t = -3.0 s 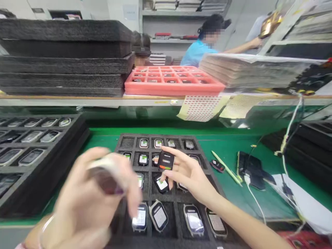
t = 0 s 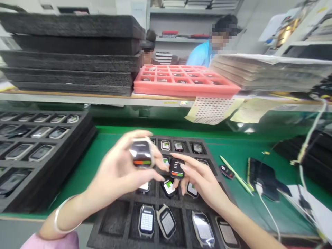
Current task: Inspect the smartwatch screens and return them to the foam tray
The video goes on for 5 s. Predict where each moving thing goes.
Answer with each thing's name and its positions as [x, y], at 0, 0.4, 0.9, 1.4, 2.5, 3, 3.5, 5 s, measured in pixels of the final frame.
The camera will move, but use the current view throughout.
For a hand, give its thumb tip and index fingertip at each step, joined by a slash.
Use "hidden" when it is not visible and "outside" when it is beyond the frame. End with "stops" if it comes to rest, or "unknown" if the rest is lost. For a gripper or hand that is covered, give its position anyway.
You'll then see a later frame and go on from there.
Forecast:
black smartwatch: [177, 168] [179, 168] [179, 168] [178, 168] [178, 170] [177, 169] [160, 173] [124, 173]
silver smartwatch: hidden [160, 160] [159, 156] [159, 155] [156, 155] [158, 163] [121, 207] [119, 208]
right hand: [181, 164]/[171, 153] [182, 163]/[171, 153] [182, 167]/[173, 152] [179, 176]/[172, 153] [176, 179]/[171, 155] [176, 179]/[171, 154] [158, 188]/[154, 160] [121, 188]/[117, 162]

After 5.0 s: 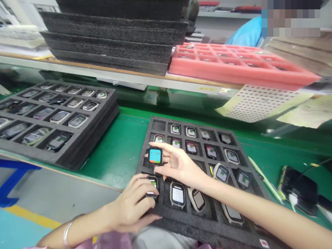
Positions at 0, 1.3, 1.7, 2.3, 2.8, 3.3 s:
black smartwatch: [155, 156] [155, 163] stops
silver smartwatch: [151, 187] [156, 192] [158, 194] [161, 196] stops
silver smartwatch: [177, 194] [177, 194] [182, 201] [212, 180] [222, 160] [213, 162]
silver smartwatch: [197, 199] [197, 199] [204, 206] [238, 171] [238, 163] [239, 161]
left hand: [156, 211]/[154, 208] [162, 207]/[166, 197] [175, 205]/[174, 188] [201, 191]/[205, 168] [219, 163]/[221, 160] [211, 167]/[216, 155]
right hand: [154, 169]/[149, 145] [194, 195]/[184, 187] [207, 214]/[193, 197] [230, 185]/[222, 156] [226, 172]/[224, 150] [237, 162]/[227, 146]

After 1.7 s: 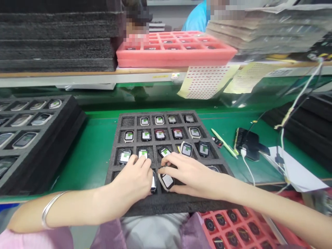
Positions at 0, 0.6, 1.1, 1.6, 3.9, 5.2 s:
silver smartwatch: [152, 181] [150, 155] [165, 136] [162, 140] hidden [123, 134]
silver smartwatch: [167, 179] [178, 141] [184, 134] [184, 132] hidden [193, 121]
left hand: [150, 187]/[147, 173] [150, 167]/[155, 146] [167, 139]/[172, 136] [165, 144]/[171, 133] unknown
right hand: [172, 185]/[160, 175] [177, 154]/[172, 132] [178, 145]/[177, 127] [185, 133]/[179, 122] unknown

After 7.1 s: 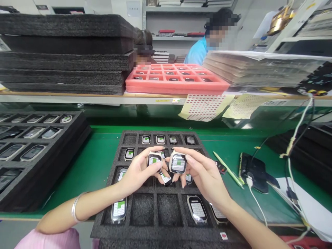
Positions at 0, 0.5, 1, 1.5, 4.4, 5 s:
silver smartwatch: [155, 162] [153, 161] [151, 169] [145, 176] hidden [155, 218]
silver smartwatch: [178, 163] [176, 163] [175, 172] [170, 177] hidden [180, 217]
silver smartwatch: [197, 209] [197, 209] [197, 209] [197, 209] hidden [179, 175]
silver smartwatch: [218, 212] [218, 212] [218, 212] [218, 212] [276, 213] [218, 176]
left hand: [162, 162]/[164, 148] [162, 171]/[160, 144] [162, 190]/[153, 147] [154, 190]/[150, 151] unknown
right hand: [184, 156]/[174, 149] [173, 174]/[172, 149] [174, 182]/[170, 156] [170, 191]/[165, 159] [283, 240]/[256, 192] [215, 184]/[214, 163]

